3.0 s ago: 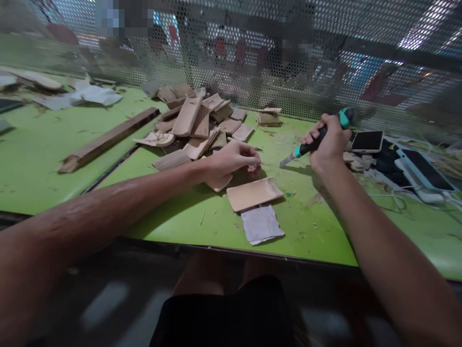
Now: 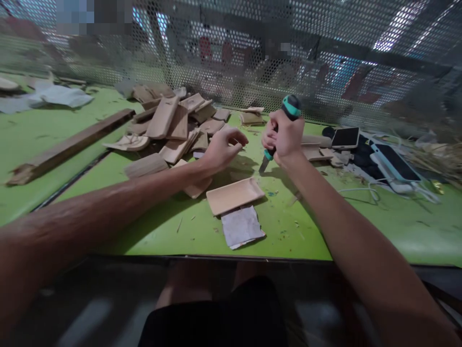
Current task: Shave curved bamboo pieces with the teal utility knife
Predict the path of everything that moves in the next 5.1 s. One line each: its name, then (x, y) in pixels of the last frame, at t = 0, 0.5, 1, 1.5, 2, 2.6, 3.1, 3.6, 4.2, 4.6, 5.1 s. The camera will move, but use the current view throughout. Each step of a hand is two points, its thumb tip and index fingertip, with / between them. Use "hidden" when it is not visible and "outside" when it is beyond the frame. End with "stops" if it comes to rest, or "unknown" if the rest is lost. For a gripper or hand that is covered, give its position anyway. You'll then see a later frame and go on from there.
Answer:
teal and black utility knife: (280, 131) (282, 131) (283, 129) (287, 132) (279, 131) (300, 122) (283, 131) (283, 133) (283, 134) (297, 125) (293, 127)
right hand: (268, 103)/(281, 126) (269, 108)/(280, 128) (274, 104)/(285, 126) (283, 100)/(290, 127) (273, 105)/(282, 127) (288, 93)/(293, 121) (276, 105)/(285, 126) (275, 108)/(281, 131) (276, 108)/(279, 131) (289, 100)/(293, 126) (285, 99)/(288, 126)

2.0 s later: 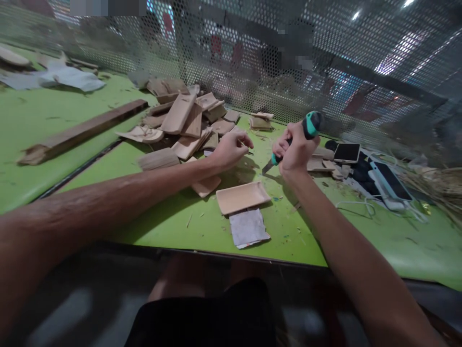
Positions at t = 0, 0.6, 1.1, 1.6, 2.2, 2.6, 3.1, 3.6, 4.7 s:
teal and black utility knife: (292, 142) (314, 136) (296, 142) (294, 144) (295, 144) (310, 138) (306, 139) (302, 137) (309, 136)
right hand: (290, 117)/(294, 138) (307, 108)/(306, 134) (293, 118)/(298, 138) (291, 119)/(293, 141) (292, 120)/(290, 141) (306, 115)/(305, 138) (303, 113)/(301, 138) (296, 110)/(295, 137) (308, 118)/(304, 131)

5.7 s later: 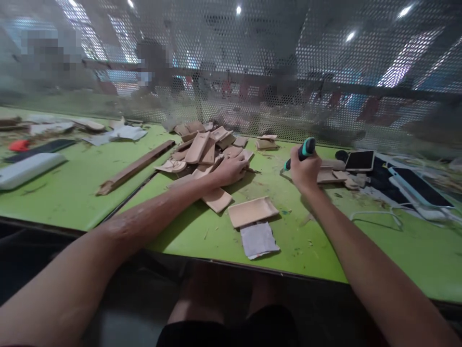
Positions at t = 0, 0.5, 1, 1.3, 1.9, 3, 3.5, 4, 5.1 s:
teal and black utility knife: (300, 154) (286, 155) (264, 157) (260, 160) (274, 158) (281, 161) (259, 157) (254, 170) (270, 155)
curved pale bamboo piece: (253, 211) (253, 211) (253, 211) (253, 211) (253, 211) (244, 171) (234, 160) (231, 154) (238, 160)
left hand: (243, 172)/(248, 169) (245, 167)/(247, 166) (242, 146)/(243, 149) (245, 148)/(244, 153) (240, 168)/(241, 168) (250, 161)/(247, 161) (236, 157)/(236, 149) (231, 150)/(231, 155) (242, 153)/(239, 161)
right hand: (294, 146)/(297, 151) (281, 153)/(282, 150) (264, 164)/(257, 151) (261, 168)/(254, 156) (274, 163)/(269, 150) (271, 159)/(277, 146) (264, 165)/(262, 156) (261, 179)/(253, 167) (271, 160)/(271, 154)

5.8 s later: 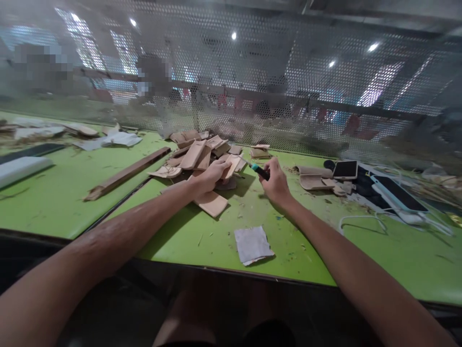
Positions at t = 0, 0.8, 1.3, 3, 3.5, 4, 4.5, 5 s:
teal and black utility knife: (259, 171) (251, 176) (275, 167) (276, 163) (258, 169) (258, 170) (274, 165) (260, 168)
curved pale bamboo piece: (231, 168) (235, 167) (240, 170) (240, 171) (238, 173) (238, 172) (243, 172) (239, 171)
left hand: (233, 163)/(230, 167) (236, 163)/(231, 167) (241, 166)/(242, 168) (244, 171)/(245, 165) (243, 166)/(244, 169) (243, 167)/(241, 174) (245, 170)/(246, 171) (245, 165)/(242, 175)
right hand: (260, 174)/(261, 169) (248, 178)/(254, 180) (269, 165)/(272, 171) (275, 162)/(280, 164) (257, 173)/(262, 173) (256, 174)/(262, 174) (270, 165)/(275, 167) (257, 174)/(262, 173)

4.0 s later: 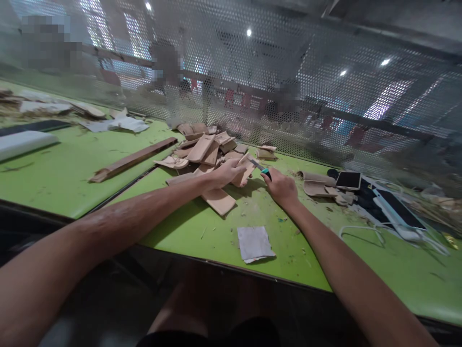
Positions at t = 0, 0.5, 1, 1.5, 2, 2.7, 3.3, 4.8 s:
teal and black utility knife: (263, 171) (280, 167) (266, 169) (274, 170) (263, 170) (273, 169) (263, 171) (264, 168)
left hand: (250, 166)/(248, 172) (252, 169)/(253, 171) (252, 164)/(248, 174) (253, 164)/(248, 174) (249, 168)/(248, 172) (253, 171)/(252, 174) (247, 172)/(248, 172) (247, 175)/(245, 178)
right hand: (262, 174)/(267, 175) (277, 167)/(281, 170) (262, 174)/(267, 175) (272, 171)/(273, 172) (260, 173)/(266, 175) (269, 170)/(272, 171) (261, 174)/(266, 175) (261, 170)/(265, 172)

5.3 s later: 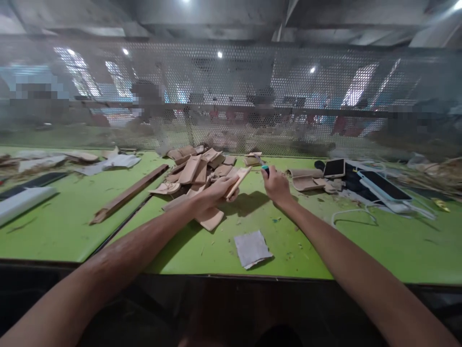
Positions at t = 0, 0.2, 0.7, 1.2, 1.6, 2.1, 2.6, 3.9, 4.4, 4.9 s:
teal and black utility knife: (265, 169) (261, 171) (253, 178) (258, 174) (259, 173) (254, 175) (255, 176) (263, 172) stops
curved pale bamboo piece: (238, 181) (237, 178) (235, 181) (236, 185) (235, 183) (235, 185) (234, 184) (233, 191) (234, 195) (237, 196)
left hand: (242, 176)/(240, 186) (240, 175)/(240, 174) (242, 177)/(241, 179) (246, 182)/(246, 187) (243, 179)/(243, 180) (245, 181)/(242, 180) (244, 183)/(242, 178) (240, 172)/(241, 181) (239, 177)/(245, 187) (243, 180)/(245, 189)
right hand: (264, 169)/(269, 171) (259, 172)/(262, 174) (250, 181)/(254, 180) (256, 178)/(260, 178) (256, 174)/(261, 175) (251, 179)/(255, 177) (254, 178)/(256, 179) (259, 172)/(260, 173) stops

